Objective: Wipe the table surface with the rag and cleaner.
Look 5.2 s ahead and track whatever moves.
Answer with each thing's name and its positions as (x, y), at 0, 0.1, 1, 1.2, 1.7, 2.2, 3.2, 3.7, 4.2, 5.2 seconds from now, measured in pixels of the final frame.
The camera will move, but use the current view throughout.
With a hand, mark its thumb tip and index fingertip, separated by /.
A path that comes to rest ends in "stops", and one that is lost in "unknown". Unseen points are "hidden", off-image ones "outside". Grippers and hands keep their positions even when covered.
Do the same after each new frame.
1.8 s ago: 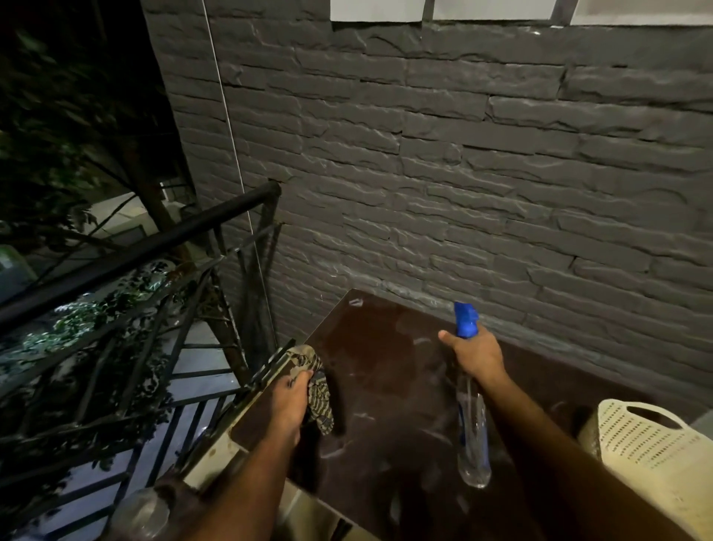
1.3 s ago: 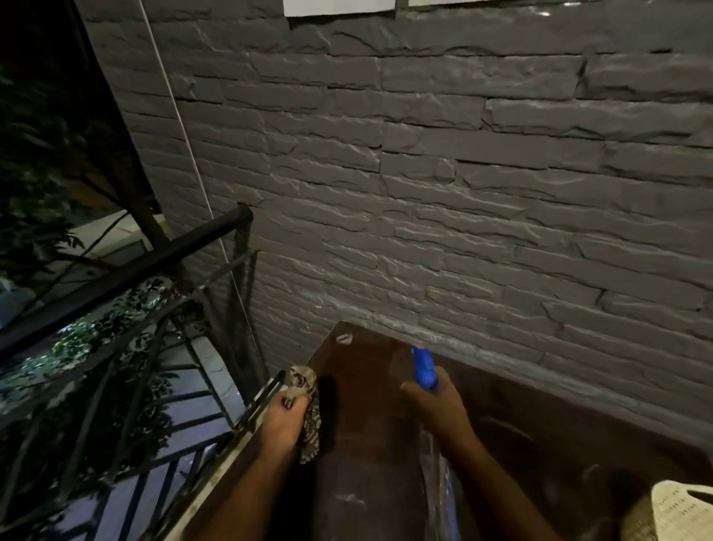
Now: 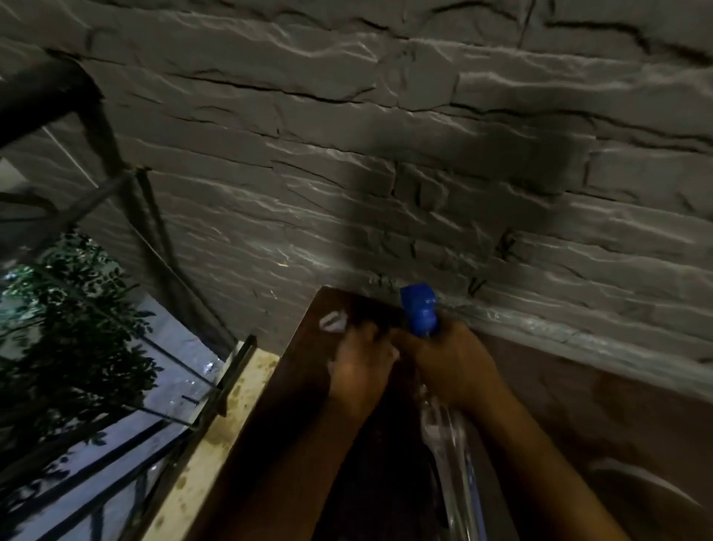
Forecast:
patterned rag: (369, 340) (343, 321) (326, 300) (366, 363) (319, 376) (303, 344) (356, 469) (291, 527) (239, 499) outside
clear spray bottle with blue nozzle: (444, 429) (454, 434) (451, 457) (442, 476) (436, 532) outside outside outside outside outside
left hand: (370, 345)/(368, 339) (339, 336)/(340, 334) (331, 309)/(330, 303) (348, 372)/(347, 360) (318, 393)/(315, 388) (303, 357)/(304, 352) (320, 502)/(335, 473) outside/(282, 524) (231, 514)/(244, 487) outside
right hand: (389, 330)/(410, 342) (397, 345)/(417, 352) (397, 362)/(418, 375) (391, 376)/(409, 382) (375, 405)/(397, 415) (373, 406)/(395, 413) outside outside outside outside

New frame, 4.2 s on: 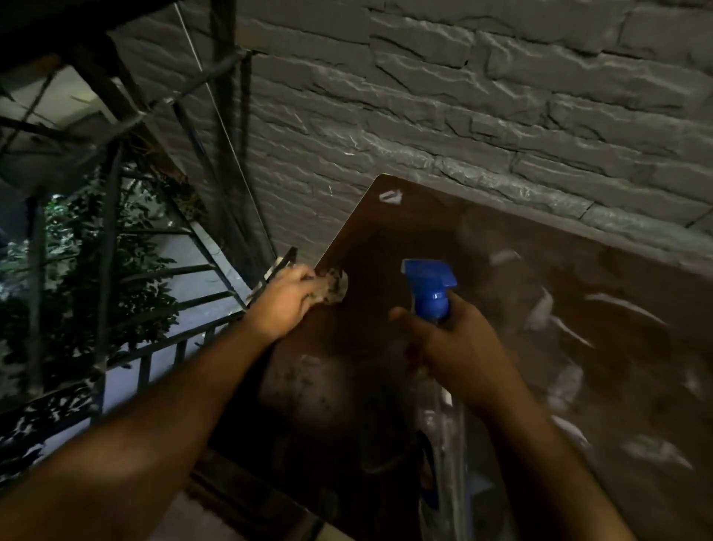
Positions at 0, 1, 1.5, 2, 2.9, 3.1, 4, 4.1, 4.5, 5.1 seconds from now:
patterned rag: (328, 287) (351, 376) (284, 394) (266, 366) (290, 395) (252, 406) (326, 421) (276, 366) (322, 322) (403, 332)
clear spray bottle with blue nozzle: (440, 411) (424, 485) (418, 523) (395, 519) outside outside outside outside outside (593, 435)
left hand: (323, 294)/(330, 281) (313, 399)/(326, 374) (264, 421)/(284, 389) (248, 388)/(266, 359) (277, 425)/(293, 393) (243, 425)/(245, 401) (288, 439)/(298, 403) (263, 387)/(264, 359) (313, 338)/(315, 308) (388, 349)/(400, 323)
right hand: (389, 312)/(404, 314) (368, 370)/(382, 361) (351, 398)/(372, 387) (324, 393)/(347, 385) (311, 427)/(333, 404) (310, 442)/(332, 415) (388, 438)/(420, 440) (397, 439)/(430, 440) (445, 391)/(466, 397) (519, 322)/(540, 337)

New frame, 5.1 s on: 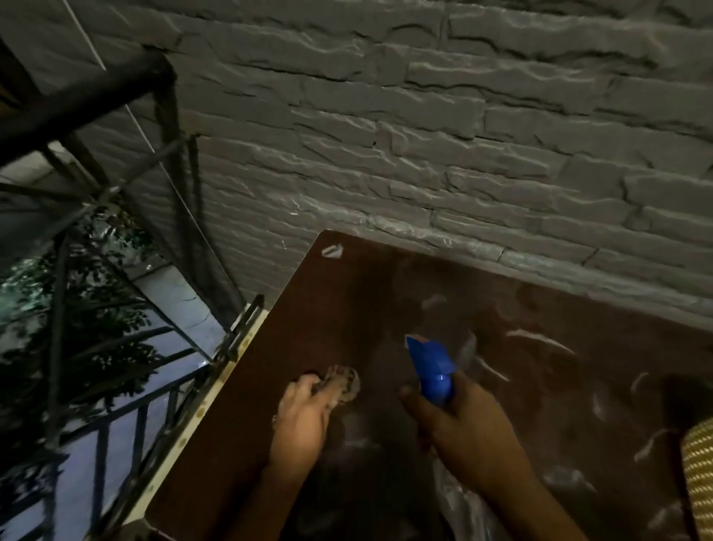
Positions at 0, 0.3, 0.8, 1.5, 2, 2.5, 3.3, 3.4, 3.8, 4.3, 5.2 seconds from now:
patterned rag: (339, 385) (375, 376) (364, 321) (403, 257) (420, 284) (420, 293) (424, 262) (419, 296) (402, 277) (397, 284) (387, 320)
clear spray bottle with blue nozzle: (457, 485) (460, 436) (451, 356) (441, 316) (447, 320) (464, 327) (467, 343) (470, 345) (472, 389) (481, 457) outside
left hand: (325, 403)/(335, 377) (366, 388)/(369, 371) (352, 330)/(355, 318) (399, 272)/(405, 263) (410, 287)/(415, 279) (403, 286)/(411, 279) (417, 279)/(420, 272) (406, 307)/(412, 300) (392, 284)/(397, 272) (388, 294)/(390, 277) (372, 336)/(380, 312)
right hand: (401, 386)/(422, 396) (409, 342)/(426, 349) (417, 287)/(431, 299) (420, 265)/(430, 269) (427, 266)/(438, 273) (449, 279)/(456, 286) (452, 294)/(461, 298) (453, 295)/(464, 297) (451, 337)/(463, 341) (451, 387)/(466, 393) (446, 499)/(461, 503)

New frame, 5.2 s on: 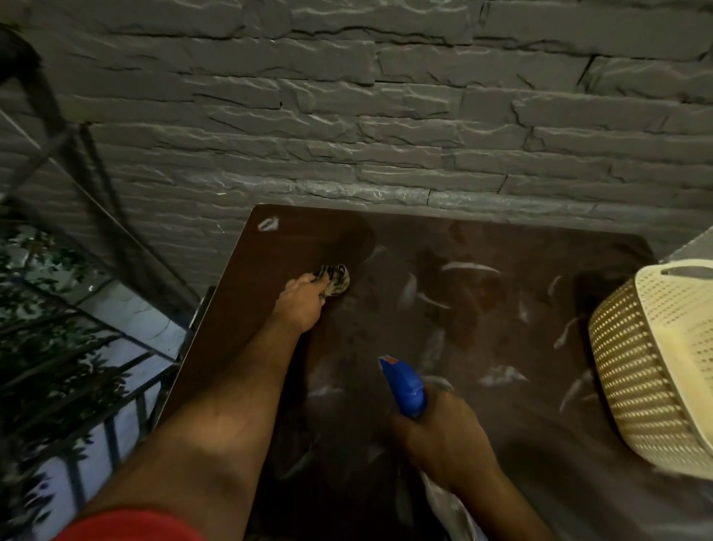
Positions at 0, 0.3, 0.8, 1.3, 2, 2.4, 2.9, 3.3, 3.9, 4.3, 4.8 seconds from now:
patterned rag: (332, 280) (330, 301) (324, 329) (322, 334) (324, 335) (325, 335) (326, 253) (338, 215) (386, 246) (367, 233) (373, 212)
clear spray bottle with blue nozzle: (438, 482) (456, 540) outside outside outside (459, 484) (429, 281) (415, 262) (411, 252) (415, 253) (412, 265)
left hand: (320, 298)/(324, 274) (314, 325)/(323, 294) (305, 352)/(319, 319) (297, 357)/(318, 324) (299, 358)/(318, 322) (322, 346)/(322, 329) (327, 247)/(322, 237) (338, 215)/(334, 209) (372, 245)/(372, 238) (356, 230)/(354, 226) (377, 215)/(372, 213)
right hand: (390, 414)/(404, 413) (391, 450)/(403, 438) (365, 536)/(377, 488) outside/(363, 540) outside (397, 398)/(408, 379) (391, 226)/(404, 220) (392, 218)/(402, 216) (390, 214)/(399, 218) (392, 215)/(403, 219) (387, 223)/(399, 228)

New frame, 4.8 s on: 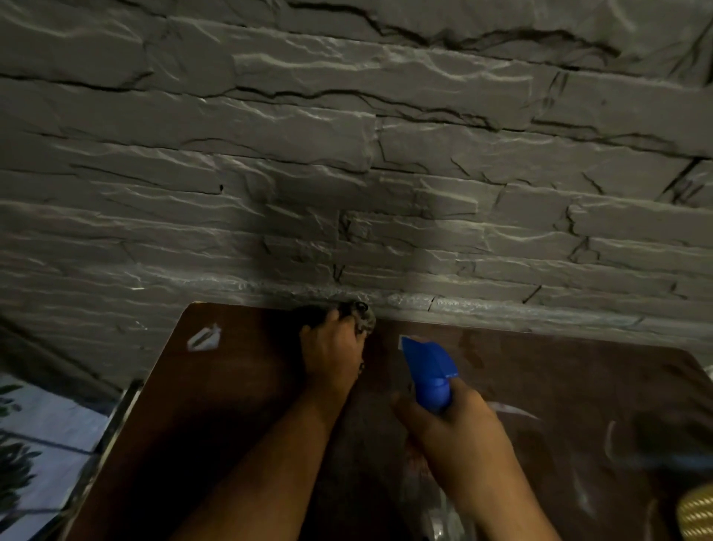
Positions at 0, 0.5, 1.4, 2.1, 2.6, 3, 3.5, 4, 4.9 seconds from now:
patterned rag: (356, 321) (379, 378) (359, 417) (333, 342) (352, 357) (306, 356) (334, 370) (324, 411) outside
clear spray bottle with blue nozzle: (442, 491) (470, 519) (489, 472) (481, 492) outside outside outside outside outside
left hand: (363, 327)/(355, 320) (353, 392)/(352, 380) (351, 421)/(344, 411) (333, 379)/(331, 366) (339, 377)/(336, 360) (303, 368)/(299, 352) (334, 392)/(332, 375) (318, 426)/(316, 410) outside/(250, 528)
right hand: (392, 395)/(411, 401) (413, 414)/(432, 416) (441, 428)/(442, 378) (435, 426)/(443, 380) (433, 449)/(447, 434) (418, 470)/(442, 474) (425, 495)/(448, 500) outside outside

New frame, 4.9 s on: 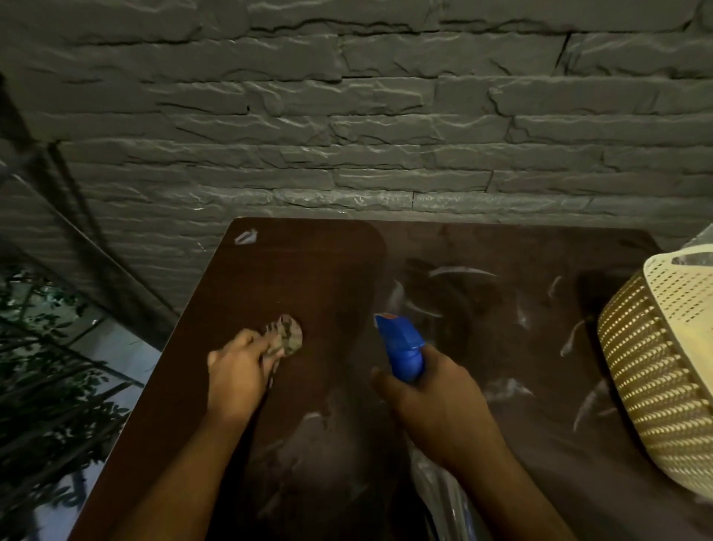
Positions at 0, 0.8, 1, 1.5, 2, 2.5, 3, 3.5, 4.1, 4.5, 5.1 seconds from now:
patterned rag: (281, 339) (345, 407) (270, 383) (238, 400) (255, 469) (210, 445) (192, 496) (210, 497) (255, 450) (285, 499) (319, 459)
clear spray bottle with blue nozzle: (435, 466) (392, 485) (401, 484) outside outside outside outside outside outside outside outside
left hand: (278, 347)/(281, 330) (317, 440)/(323, 412) (262, 387)/(268, 370) (222, 423)/(233, 401) (234, 484)/(246, 458) (199, 470)/(207, 443) (174, 510)/(185, 481) (196, 525)/(207, 493) (241, 466)/(244, 445) (260, 517)/(276, 488) (300, 474)/(313, 452)
right hand: (370, 372)/(389, 373) (345, 370)/(364, 375) (346, 370)/(367, 373) (314, 433)/(343, 431) (305, 457)/(331, 451) (285, 461)/(312, 447) (277, 473)/(305, 456) (268, 479)/(296, 464) (308, 506)/(334, 502) (351, 489)/(376, 485) (373, 456)/(394, 447)

